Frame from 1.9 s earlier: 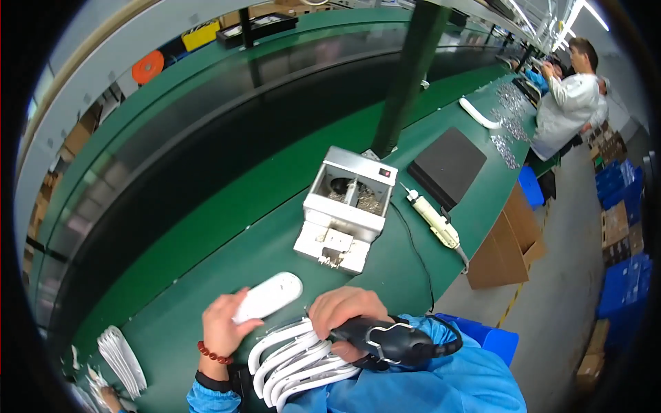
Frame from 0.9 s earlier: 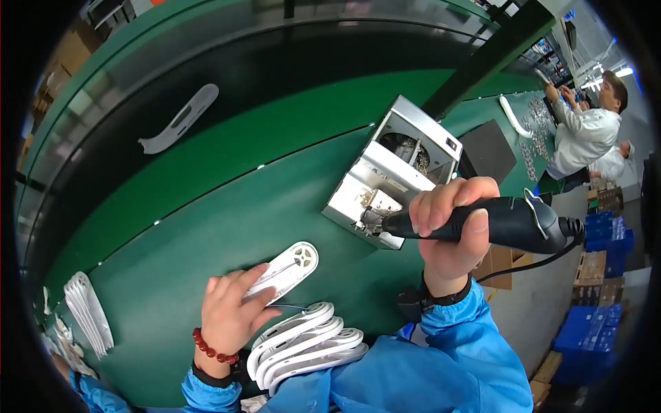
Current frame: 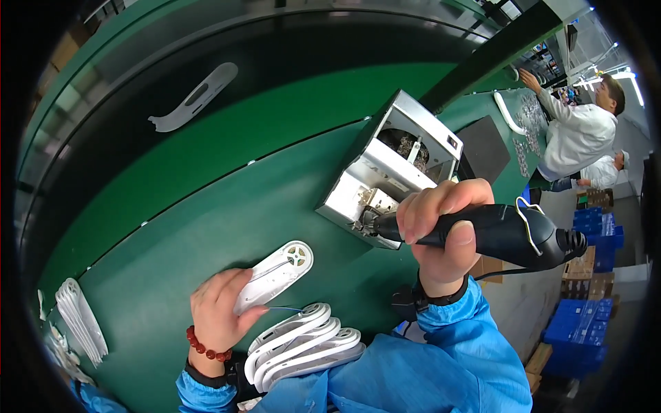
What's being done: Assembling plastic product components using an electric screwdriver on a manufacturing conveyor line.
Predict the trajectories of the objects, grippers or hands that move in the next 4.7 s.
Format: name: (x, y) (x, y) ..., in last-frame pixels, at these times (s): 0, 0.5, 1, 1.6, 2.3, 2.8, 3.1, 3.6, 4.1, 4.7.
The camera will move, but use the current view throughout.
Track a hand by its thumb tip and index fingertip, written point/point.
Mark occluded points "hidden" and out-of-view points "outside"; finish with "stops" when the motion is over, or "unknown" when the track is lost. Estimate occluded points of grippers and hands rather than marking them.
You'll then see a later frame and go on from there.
black electric screwdriver: (485, 230) (417, 278) (387, 269) (382, 299) (487, 222) (481, 225) (477, 227) (436, 271) (336, 287) (341, 279)
curved white plastic housing: (270, 278) (271, 280) (269, 283) (267, 284) (271, 283) (270, 283) (270, 282) (263, 287) (242, 295) (243, 296)
left hand: (269, 310)/(248, 275) (272, 311)/(263, 279) (276, 309)/(265, 279) (276, 311)/(266, 280) (275, 317)/(267, 288) (275, 318)/(266, 288) (275, 317)/(267, 287) (280, 319)/(272, 293) stops
right hand: (468, 231)/(450, 199) (417, 300)/(396, 253) (374, 287)/(356, 250) (349, 325)/(348, 287) (494, 223)/(470, 195) unknown

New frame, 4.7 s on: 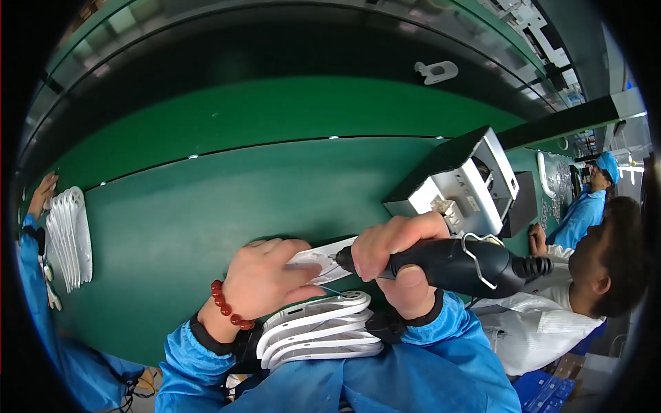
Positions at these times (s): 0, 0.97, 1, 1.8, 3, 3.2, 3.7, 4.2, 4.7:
black electric screwdriver: (444, 264) (528, 261) (526, 262) (481, 257) (478, 258) (457, 265) (505, 258) (470, 395) (454, 406)
curved white plastic housing: (315, 264) (330, 260) (329, 259) (321, 261) (312, 232) (269, 107) (393, 64) stops
curved white plastic housing: (313, 308) (313, 308) (313, 308) (313, 308) (313, 308) (319, 301) (335, 285) (349, 327) (309, 344)
left hand: (317, 296)/(314, 271) (308, 294)/(307, 266) (308, 295)/(308, 265) (315, 292)/(311, 270) (287, 262)/(287, 235) (267, 192)/(267, 164) (309, 313)/(311, 296) outside/(352, 402) outside
right hand: (402, 285)/(404, 244) (530, 264)/(519, 233) (529, 265)/(518, 234) (480, 266)/(460, 231) (441, 258)/(449, 240) (420, 265)/(427, 253) (488, 255)/(482, 243) outside/(421, 402) outside

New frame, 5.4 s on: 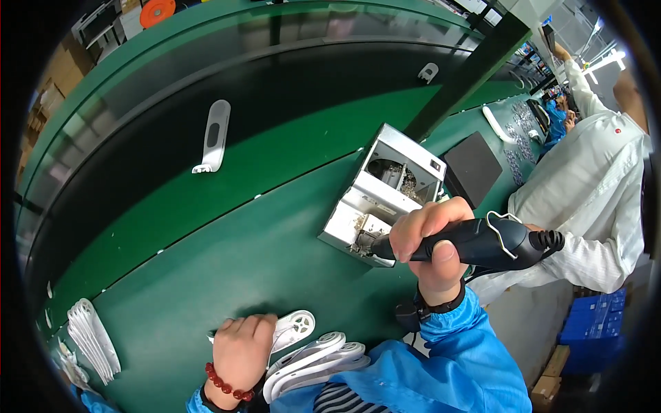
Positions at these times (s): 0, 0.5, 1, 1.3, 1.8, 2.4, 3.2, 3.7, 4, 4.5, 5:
black electric screwdriver: (470, 244) (460, 261) (468, 233) (438, 227) (452, 254) (366, 317) (350, 343) (331, 357) (453, 294) (459, 235) (456, 239)
curved white plastic housing: (275, 332) (271, 332) (273, 330) (280, 337) (295, 318) (280, 326) hidden hidden (292, 323) (292, 321) (291, 318)
left hand: (272, 336)/(272, 322) (268, 327)/(259, 316) (255, 320)/(255, 309) (274, 345)/(266, 316) (288, 319)/(285, 306) (276, 317)/(275, 315) (277, 321)/(271, 319) (280, 331)/(267, 327) (283, 320)/(277, 318) unknown
right hand: (445, 250)/(432, 225) (418, 269)/(420, 238) (419, 240)/(416, 219) (379, 233)/(397, 207) (413, 268)/(400, 249) (346, 344)/(336, 309) (288, 355)/(296, 334) (286, 361)/(290, 348) (441, 321)/(426, 287) (453, 232)/(435, 213) (429, 247)/(427, 218)

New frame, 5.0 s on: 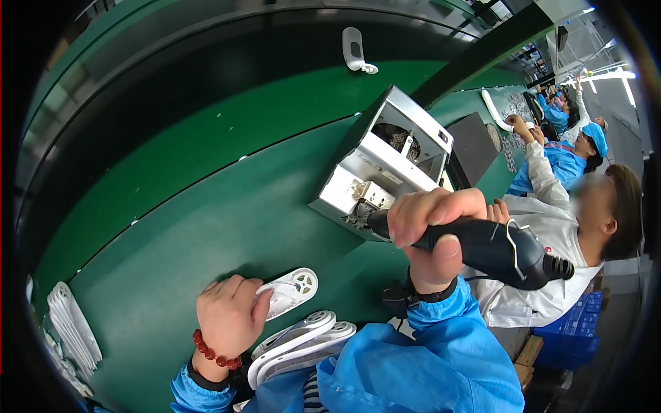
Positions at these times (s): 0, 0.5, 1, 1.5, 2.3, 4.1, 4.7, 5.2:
black electric screwdriver: (475, 245) (450, 240) (384, 282) (358, 272) (478, 288) (476, 247) (482, 222) (453, 214)
left hand: (266, 294)/(256, 289) (261, 294)/(256, 290) (259, 292)/(258, 291) (253, 292)/(251, 289) (249, 294)/(249, 294) (258, 290)/(257, 290) (251, 295)/(251, 271) (362, 152)/(383, 122)
right hand: (448, 249)/(446, 214) (448, 238)/(425, 219) (357, 299)/(343, 266) (296, 290)/(303, 270) (421, 305)/(430, 273) (461, 253)/(449, 224) (489, 222)/(470, 212) (445, 226)/(431, 222)

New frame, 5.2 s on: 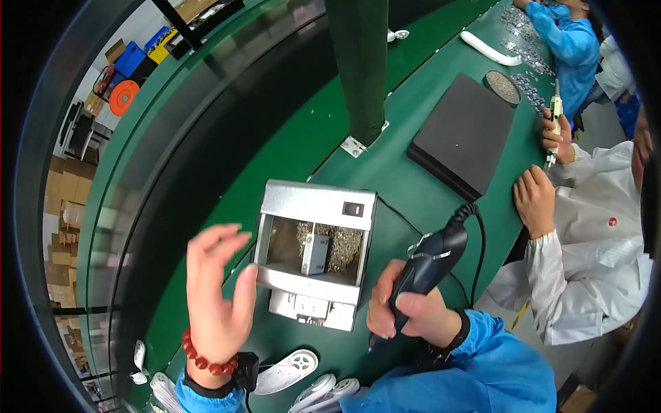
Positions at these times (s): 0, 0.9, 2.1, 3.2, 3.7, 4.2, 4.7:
black electric screwdriver: (421, 274) (431, 271) (401, 229) (407, 248) (449, 221) (489, 240) (489, 267)
left hand: (251, 274)/(248, 240) (338, 212)/(346, 191) (318, 204)/(343, 188) (322, 198)/(343, 187) (341, 208)/(346, 185) (344, 218)/(344, 194) (347, 193)/(348, 172)
right hand: (401, 301)/(388, 296) (399, 316)/(392, 303) (339, 273)/(363, 218) (340, 281)/(361, 227) (447, 249)/(447, 192) (408, 268)/(419, 233) (514, 265)/(500, 228)

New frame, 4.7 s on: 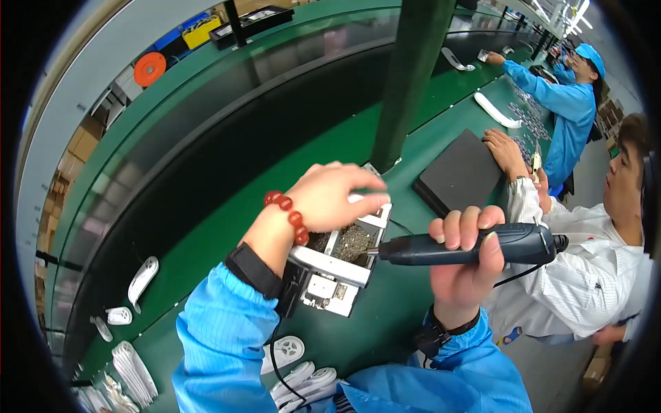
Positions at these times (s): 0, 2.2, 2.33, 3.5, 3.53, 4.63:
black electric screwdriver: (475, 246) outside outside outside outside outside
left hand: (374, 201)/(375, 187) (277, 344)/(284, 372) (295, 341)/(300, 369) (290, 356)/(300, 370) (286, 358)/(297, 370) (257, 380)/(261, 379)
right hand: (491, 242)/(482, 223) outside outside outside outside outside

